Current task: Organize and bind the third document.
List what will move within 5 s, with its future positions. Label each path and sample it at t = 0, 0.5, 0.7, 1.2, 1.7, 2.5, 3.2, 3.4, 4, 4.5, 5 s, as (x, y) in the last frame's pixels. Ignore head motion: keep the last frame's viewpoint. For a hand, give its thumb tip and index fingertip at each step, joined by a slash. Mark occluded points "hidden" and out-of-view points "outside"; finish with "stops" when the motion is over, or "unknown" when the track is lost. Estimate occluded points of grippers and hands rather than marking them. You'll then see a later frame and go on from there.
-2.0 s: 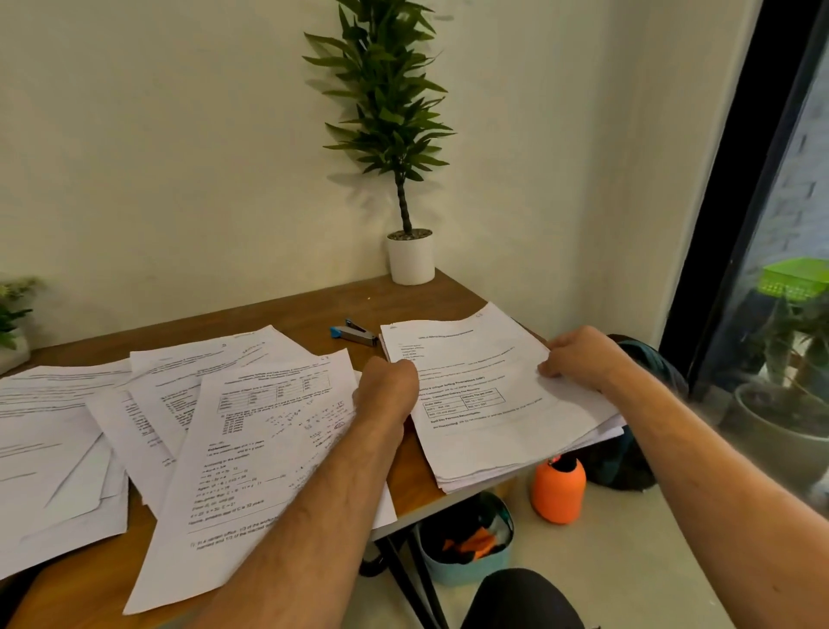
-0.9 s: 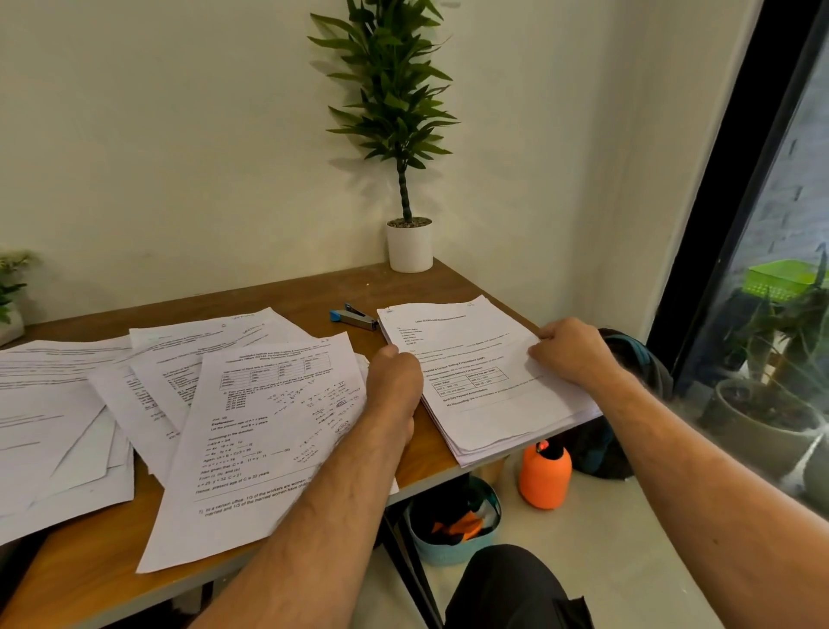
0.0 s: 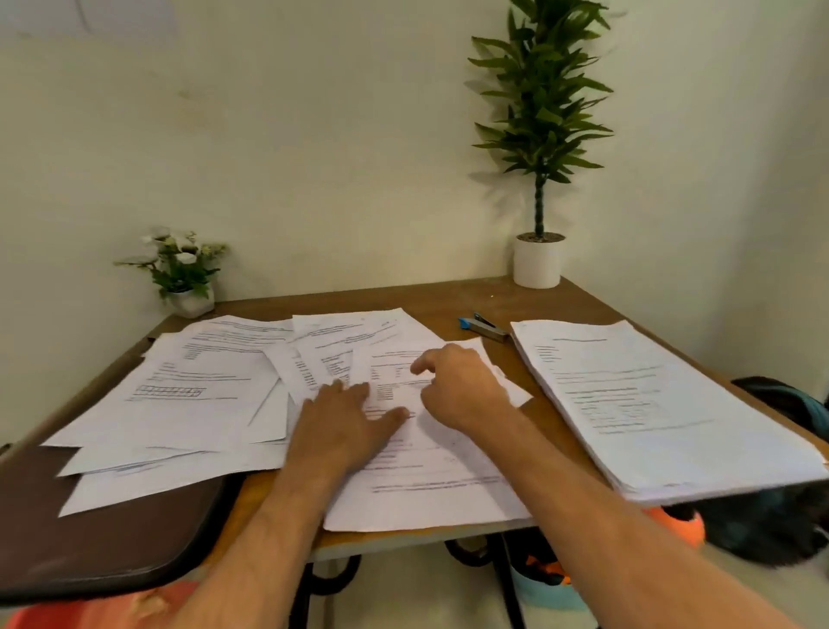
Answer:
left hand: (409, 402)/(368, 387) (345, 359)/(317, 347) (349, 361)/(310, 340) (389, 343)/(391, 357) (323, 327)/(300, 302) (361, 351)/(362, 341) (335, 350)/(289, 323) (343, 340)/(350, 334) (346, 351)/(319, 342) (342, 352)/(319, 338) (345, 339)/(318, 286)
right hand: (426, 387)/(407, 360) (383, 376)/(376, 348) (383, 366)/(373, 357) (389, 366)/(371, 341) (390, 363)/(373, 335) (390, 364)/(381, 317) (398, 381)/(394, 380) (395, 370)/(386, 342) (405, 369)/(401, 369) (400, 376)/(396, 375) (407, 366)/(397, 349)

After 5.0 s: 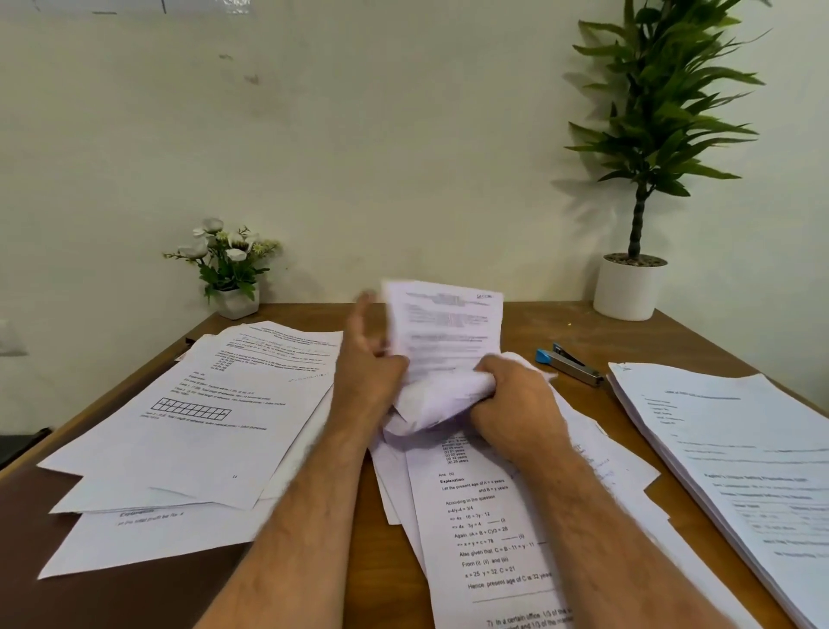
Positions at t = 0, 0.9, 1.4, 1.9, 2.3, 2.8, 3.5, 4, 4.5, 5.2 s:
Pre Examination Training cover sheet: hidden hidden hidden (451, 354) (451, 354) (451, 354) (419, 298) hidden (468, 452) (458, 479)
left hand: (408, 367)/(382, 299) (405, 368)/(372, 342) (407, 361)/(408, 352) (436, 372)/(453, 360) (461, 363)/(441, 372) (420, 390)/(386, 373) (390, 312)/(357, 267) outside (369, 391)/(390, 365) (372, 314)/(388, 300)
right hand: (483, 408)/(472, 386) (483, 413)/(476, 413) (476, 385)/(482, 381) (483, 372)/(502, 318) (490, 373)/(495, 330) (489, 372)/(502, 377) (484, 376)/(491, 379) (477, 388)/(472, 362) (552, 307)/(515, 337) (539, 380)/(528, 351)

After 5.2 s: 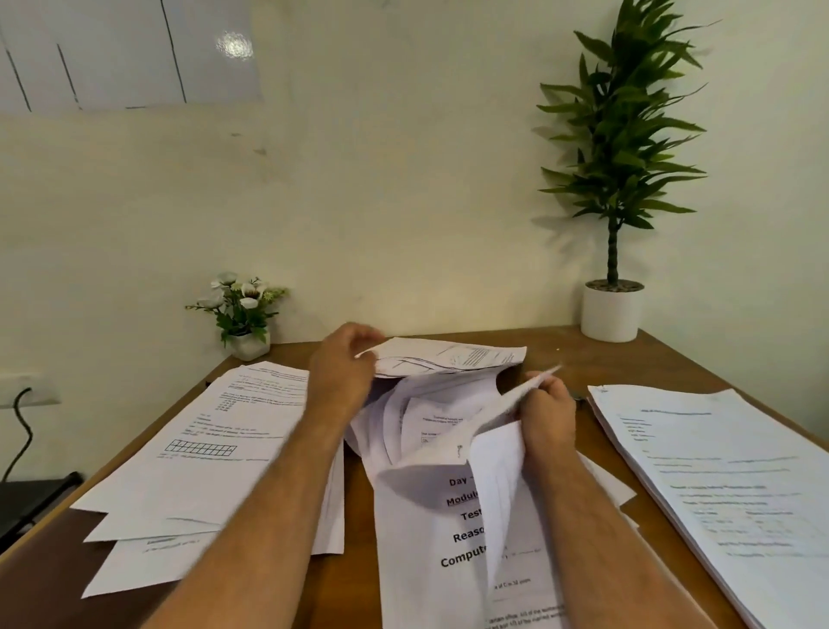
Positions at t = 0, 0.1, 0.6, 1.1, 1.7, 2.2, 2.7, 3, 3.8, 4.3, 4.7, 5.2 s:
Pre Examination Training cover sheet: (447, 499) (452, 490) (446, 487) (436, 481) (506, 483) (526, 502) (494, 526) (475, 540) (462, 510) (471, 508) (461, 498) (443, 501)
sheet with dense printed paragraphs: hidden hidden hidden hidden hidden hidden hidden hidden hidden hidden (462, 373) (445, 392)
bunch of printed question sheets: (440, 357) (458, 356) (448, 356) (461, 292) (410, 297) (377, 461) (375, 443) (388, 419) (350, 480) (314, 479) stops
left hand: (368, 355)/(382, 342) (413, 336)/(419, 318) (469, 394)/(452, 358) (419, 293)/(415, 308) (340, 264)/(337, 259) (333, 415)/(302, 387) (367, 414)/(309, 382) (351, 415)/(302, 378) (344, 421)/(338, 399) (378, 388)/(359, 344) (407, 408)/(402, 389) (381, 441)/(396, 441)
right hand: (521, 406)/(509, 380) (517, 409)/(498, 385) (508, 406)/(495, 381) (508, 408)/(493, 391) (550, 382)/(539, 386) (572, 379)/(570, 388) unknown

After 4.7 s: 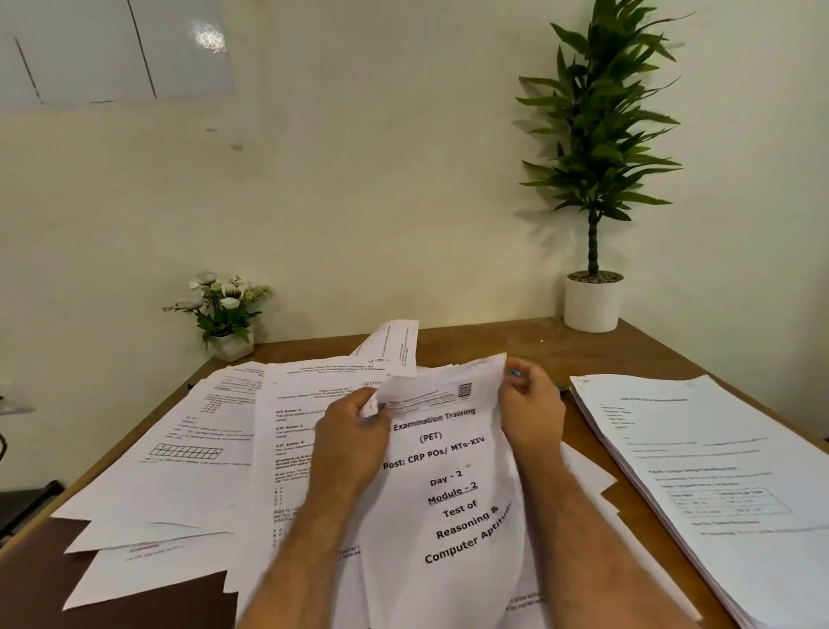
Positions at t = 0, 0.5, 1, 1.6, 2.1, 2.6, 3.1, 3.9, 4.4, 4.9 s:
Pre Examination Training cover sheet: (447, 493) (436, 500) (436, 500) (447, 494) (464, 522) (452, 542) (474, 554) (470, 548) (468, 546) (471, 541)
sheet with dense printed paragraphs: (447, 368) (431, 388) (425, 379) (431, 320) (464, 229) (504, 273) (443, 361) (412, 405) (419, 416) (434, 419)
left hand: (392, 405)/(388, 386) (368, 438)/(383, 439) (368, 436)/(379, 429) (347, 396)/(356, 404) (361, 398)/(375, 416) (339, 414)/(359, 436) (397, 420)/(406, 407) (369, 395)/(346, 363) (388, 420)/(397, 435) (409, 434)/(411, 446)
right hand: (507, 388)/(506, 362) (457, 366)/(439, 355) (438, 384)/(441, 383) (459, 232)/(450, 231) (473, 49)/(475, 37) (529, 144)/(531, 141) (473, 306)/(466, 307) (437, 452)/(436, 445) (453, 432)/(452, 415) (485, 383)/(459, 371)

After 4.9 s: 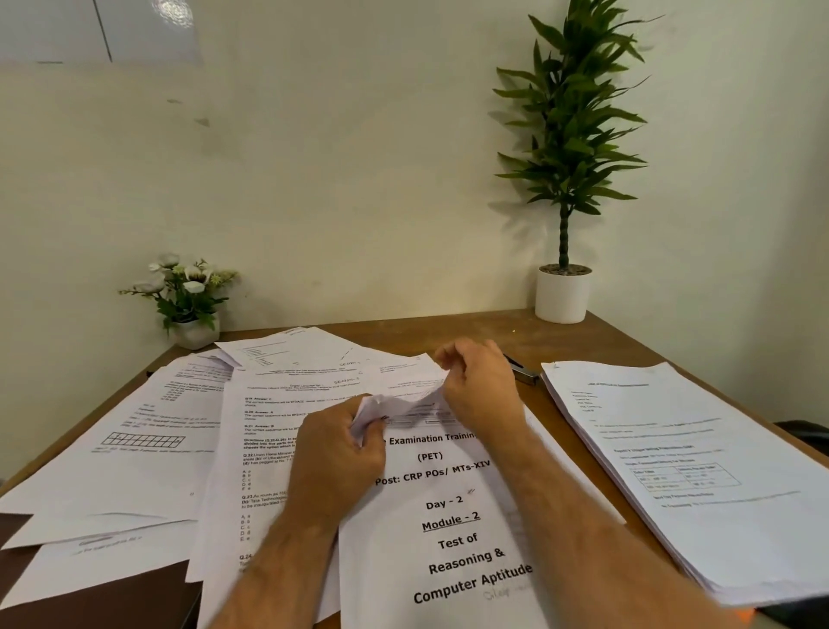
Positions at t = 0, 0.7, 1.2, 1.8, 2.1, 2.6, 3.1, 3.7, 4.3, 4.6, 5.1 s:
Pre Examination Training cover sheet: (443, 521) (438, 503) (429, 465) (424, 466) (426, 460) (433, 466) (415, 492) (413, 496) (411, 498) (416, 495) (418, 493)
sheet with dense printed paragraphs: (408, 399) (381, 410) hidden hidden hidden hidden hidden hidden hidden hidden hidden
math sheet with table and handwritten notes: hidden (416, 390) (425, 300) (409, 238) (395, 312) (347, 345) (371, 356) (381, 367) (383, 384) (385, 394) (382, 391)
left hand: (382, 417)/(384, 428) (358, 420)/(370, 423) (332, 383)/(327, 377) (305, 403)/(315, 381) (298, 376)/(307, 358) (328, 379)/(335, 383) (314, 374)/(328, 395) (341, 383)/(357, 409) (360, 414)/(362, 430) (380, 396)/(370, 405) (295, 411)/(268, 368)
right hand: (459, 367)/(433, 355) (397, 390)/(406, 376) (424, 233)/(407, 234) (376, 85)/(336, 97) (357, 247)/(340, 246) (351, 309)/(340, 311) (406, 399)/(386, 389) (400, 410)/(389, 384) (412, 408)/(412, 391) (407, 400)/(404, 382) (418, 391)/(416, 382)

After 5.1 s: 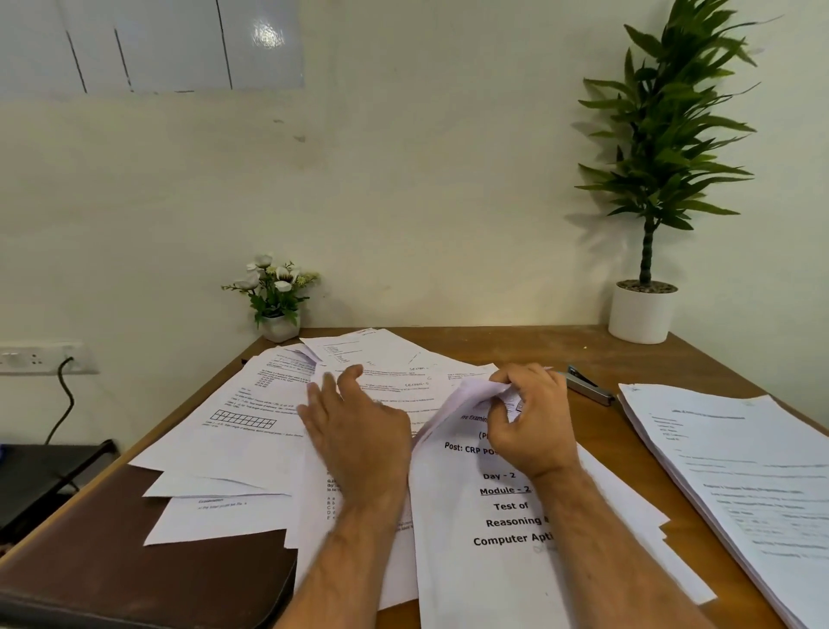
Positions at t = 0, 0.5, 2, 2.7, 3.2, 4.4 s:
Pre Examination Training cover sheet: (490, 501) (533, 501) (507, 495) (512, 487) (505, 486) (501, 492)
math sheet with table and handwritten notes: (460, 397) (544, 377) (506, 399) (514, 409) (506, 404) hidden
bunch of printed question sheets: (363, 467) (414, 472) (442, 406) (473, 432) (455, 431) (496, 405)
left hand: (374, 408)/(353, 366) (356, 392)/(335, 358) (412, 377)/(412, 374) (483, 408)/(466, 437) (421, 399)/(404, 366) (460, 428)/(483, 419)
right hand: (493, 401)/(491, 392) (585, 383)/(585, 370) (551, 373)/(547, 384) (568, 378)/(566, 386) (556, 368)/(552, 375) (510, 407)/(519, 344)

